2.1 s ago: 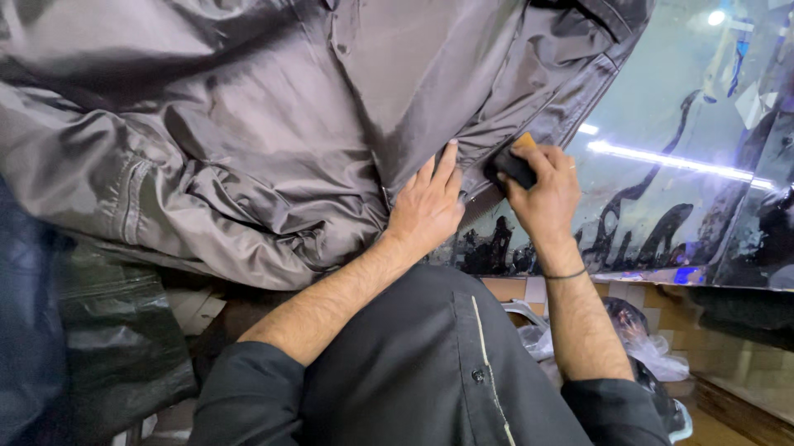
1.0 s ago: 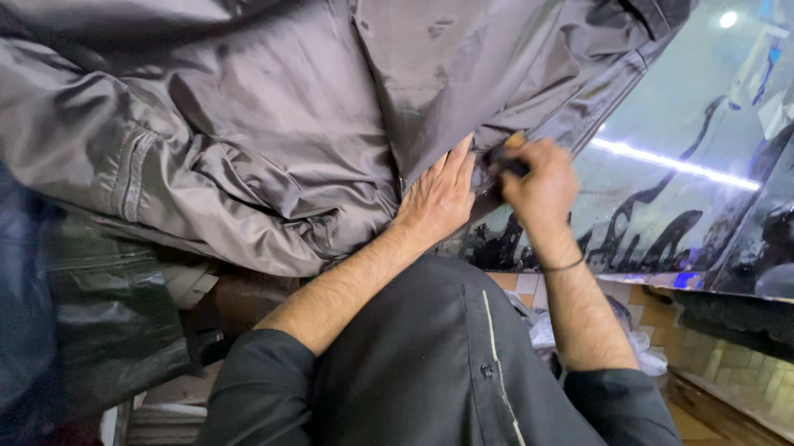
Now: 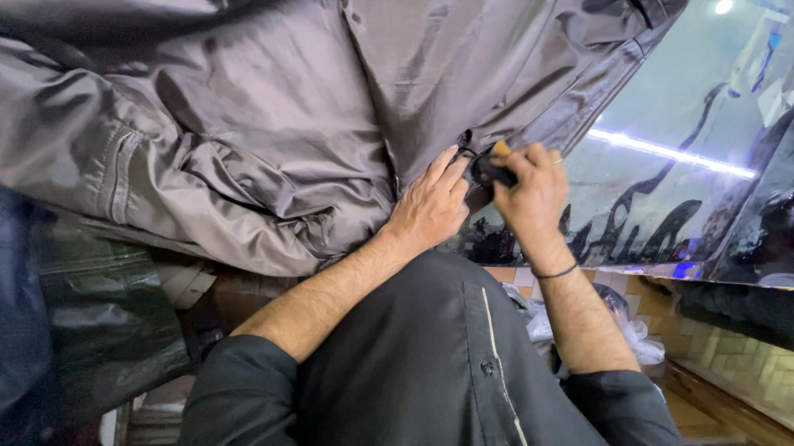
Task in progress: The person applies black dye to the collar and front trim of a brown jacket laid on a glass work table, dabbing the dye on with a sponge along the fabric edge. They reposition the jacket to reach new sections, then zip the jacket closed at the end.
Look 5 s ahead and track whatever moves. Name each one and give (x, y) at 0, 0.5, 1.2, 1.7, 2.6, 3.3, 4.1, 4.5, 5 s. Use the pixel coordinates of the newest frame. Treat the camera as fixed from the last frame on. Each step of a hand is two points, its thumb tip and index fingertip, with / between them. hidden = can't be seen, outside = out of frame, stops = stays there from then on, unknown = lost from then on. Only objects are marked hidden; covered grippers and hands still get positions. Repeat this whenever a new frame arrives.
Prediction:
yellow sponge stained with black dye: (495, 165) (491, 173) (492, 176) (554, 147) (564, 150) (492, 164) (521, 146) (491, 169) (546, 142)
left hand: (459, 202)/(459, 186) (459, 201)/(461, 181) (459, 202)/(461, 184) (458, 205)/(458, 186) (467, 190)/(477, 160) (461, 167)/(472, 144) (455, 170)/(472, 157) (448, 177)/(467, 154) (454, 183)/(466, 150)
right hand: (504, 179)/(502, 159) (500, 186)/(497, 170) (502, 187)/(499, 165) (529, 161)/(546, 148) (540, 162)/(563, 148) (491, 176)/(501, 158) (511, 160)/(525, 144) (482, 174)/(505, 162) (524, 152)/(550, 143)

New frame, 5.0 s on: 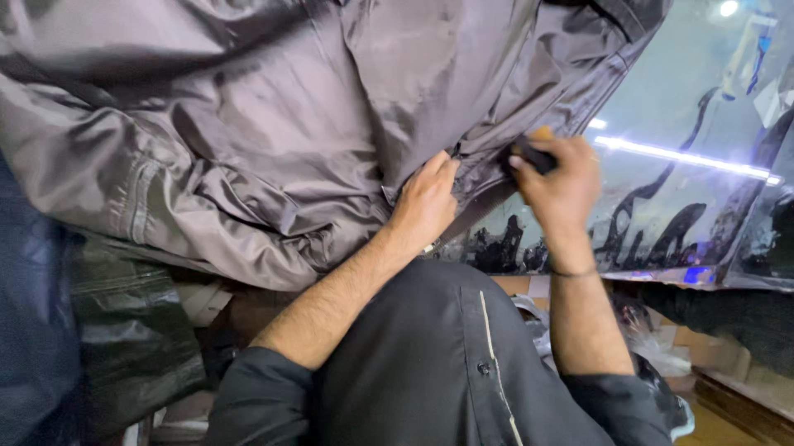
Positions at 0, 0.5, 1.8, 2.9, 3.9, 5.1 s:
brown jacket with satin lining: (325, 119) (328, 104) (337, 81) (472, 18) (522, 46) (487, 74)
yellow sponge stained with black dye: (535, 151) (573, 160) (584, 134) (728, 199) (771, 195) (771, 195)
left hand: (447, 195)/(456, 163) (470, 162)/(478, 156) (450, 168)/(465, 143) (646, 28)/(648, 14) (504, 220)/(528, 179) (607, 175)/(619, 157)
right hand: (514, 162)/(538, 151) (545, 171)/(572, 149) (574, 158)/(573, 144) (695, 198)/(742, 190) (674, 63)/(663, 53) (621, 174)/(633, 153)

